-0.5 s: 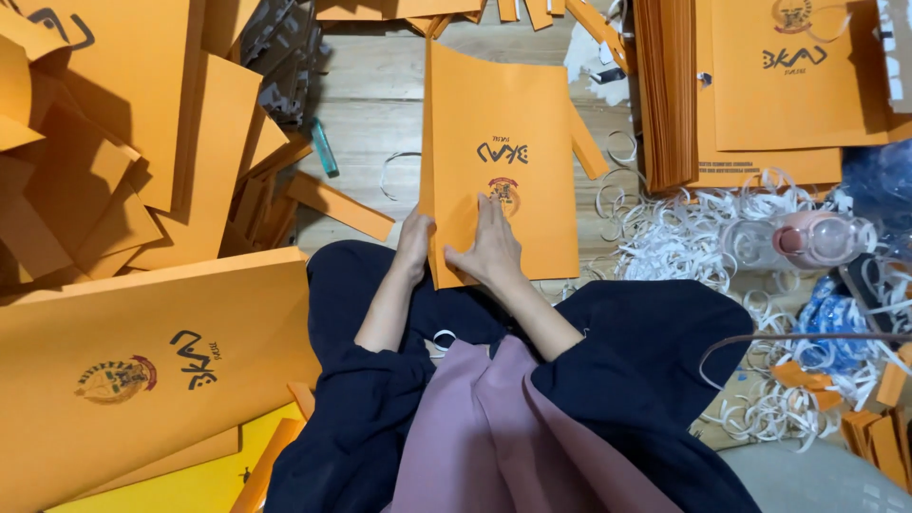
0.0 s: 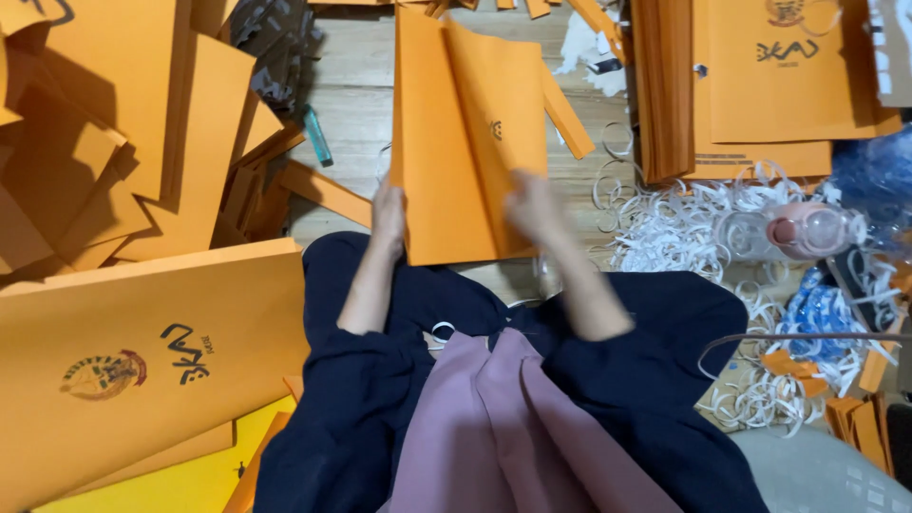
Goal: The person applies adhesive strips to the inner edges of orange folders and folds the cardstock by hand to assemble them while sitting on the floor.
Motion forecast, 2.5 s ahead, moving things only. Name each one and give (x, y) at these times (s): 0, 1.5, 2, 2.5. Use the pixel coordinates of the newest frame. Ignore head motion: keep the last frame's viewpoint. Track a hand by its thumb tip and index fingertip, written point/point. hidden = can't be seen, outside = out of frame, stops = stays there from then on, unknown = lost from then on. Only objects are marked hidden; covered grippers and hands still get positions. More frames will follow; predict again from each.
orange folder with printed logo: (470, 140) (537, 109) (535, 122) (535, 122)
orange cardstock strip with white adhesive tape: hidden outside (476, 183) (470, 201)
left hand: (406, 193)/(406, 166) (430, 175)/(405, 130) (431, 206)/(436, 206) (439, 214)/(439, 212)
right hand: (512, 200)/(514, 174) (499, 28)/(503, 37) (454, 209)/(460, 216) (446, 221)/(447, 221)

